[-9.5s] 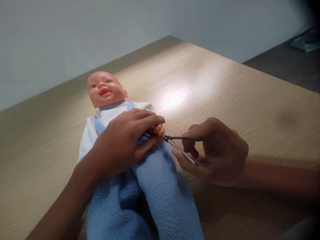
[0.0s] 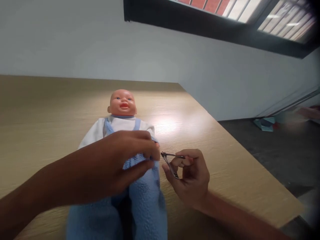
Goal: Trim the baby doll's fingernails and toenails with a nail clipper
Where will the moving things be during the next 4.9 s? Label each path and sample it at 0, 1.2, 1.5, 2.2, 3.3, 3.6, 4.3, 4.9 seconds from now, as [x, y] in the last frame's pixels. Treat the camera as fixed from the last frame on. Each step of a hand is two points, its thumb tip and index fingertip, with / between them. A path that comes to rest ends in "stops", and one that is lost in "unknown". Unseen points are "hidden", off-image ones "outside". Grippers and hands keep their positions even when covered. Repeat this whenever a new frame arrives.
metal nail clipper: [171, 162] [166, 165] [166, 165] [165, 161] [165, 157] [165, 157] [164, 148] [162, 135]
left hand: [147, 164]/[150, 168] [156, 149]/[159, 151] [156, 150]/[159, 149] [154, 147]/[160, 149] [157, 147]/[157, 148] [156, 147]/[155, 150] [155, 146]/[155, 146] [154, 144]/[154, 146]
right hand: [165, 164]/[177, 159] [161, 166]/[171, 163] [161, 164]/[171, 163] [160, 162]/[164, 154] [159, 159]/[169, 151] [156, 160]/[167, 151] [155, 149]/[164, 146] [154, 143]/[163, 137]

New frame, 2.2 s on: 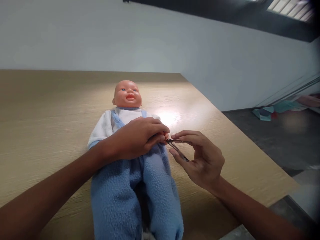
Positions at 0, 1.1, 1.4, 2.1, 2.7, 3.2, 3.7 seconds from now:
metal nail clipper: [177, 147] [177, 144] [177, 144] [176, 135] [174, 123] [172, 127] [170, 128]
left hand: [165, 136]/[170, 138] [167, 136]/[166, 137] [167, 135]/[164, 138] [165, 135]/[164, 135] [164, 133]/[162, 135] [163, 133]/[157, 137] [163, 133]/[157, 137]
right hand: [171, 149]/[177, 140] [170, 146]/[181, 138] [167, 148]/[179, 138] [166, 137]/[176, 134] [166, 131]/[174, 125] [167, 130]/[171, 128] [167, 128]/[170, 129]

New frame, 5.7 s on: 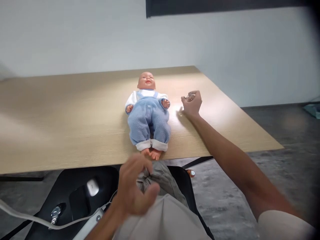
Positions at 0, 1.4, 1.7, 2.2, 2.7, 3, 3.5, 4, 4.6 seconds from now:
metal nail clipper: [190, 98] [165, 159] [163, 163] [163, 166] [157, 168] [154, 169] [166, 160] [161, 161] [159, 163]
left hand: [158, 177]/[154, 167] [156, 156]/[151, 150] stops
right hand: [182, 93]/[186, 91] [160, 166]/[162, 152] [160, 167]/[162, 153] [159, 168]/[160, 157] [156, 172]/[155, 162] [153, 172]/[153, 162] [164, 162]/[170, 149] [158, 164]/[161, 153] [156, 164]/[156, 156]

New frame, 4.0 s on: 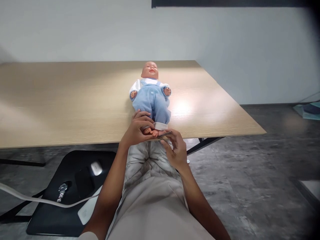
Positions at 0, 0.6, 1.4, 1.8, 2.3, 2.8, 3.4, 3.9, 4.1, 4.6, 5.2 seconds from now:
metal nail clipper: [165, 137] [162, 138] [160, 138] [160, 136] [159, 136] [158, 133] [156, 131] [155, 142] [153, 144] [152, 143] [149, 142]
right hand: [162, 139]/[165, 131] [160, 139]/[161, 133] [157, 139]/[159, 130] [158, 137]/[160, 130] [156, 136]/[156, 130] [153, 134]/[153, 128] [150, 133]/[151, 128] [155, 143]/[155, 136] [155, 144]/[149, 140] [153, 142]/[149, 140] [153, 142]/[146, 137]

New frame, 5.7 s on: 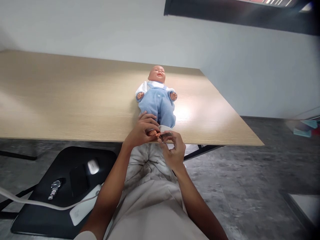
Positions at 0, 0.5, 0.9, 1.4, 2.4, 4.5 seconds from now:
metal nail clipper: [166, 137] [165, 136] [163, 135] [162, 128] [159, 127] [159, 134]
left hand: [160, 134]/[159, 133] [161, 134]/[158, 133] [159, 134]/[157, 134] [160, 133]/[157, 133] [158, 132]/[153, 134] [156, 134]/[157, 125]
right hand: [160, 138]/[163, 133] [161, 137]/[165, 132] [158, 136]/[160, 131] [155, 132]/[160, 127] [150, 130]/[156, 129] [155, 134]/[156, 129]

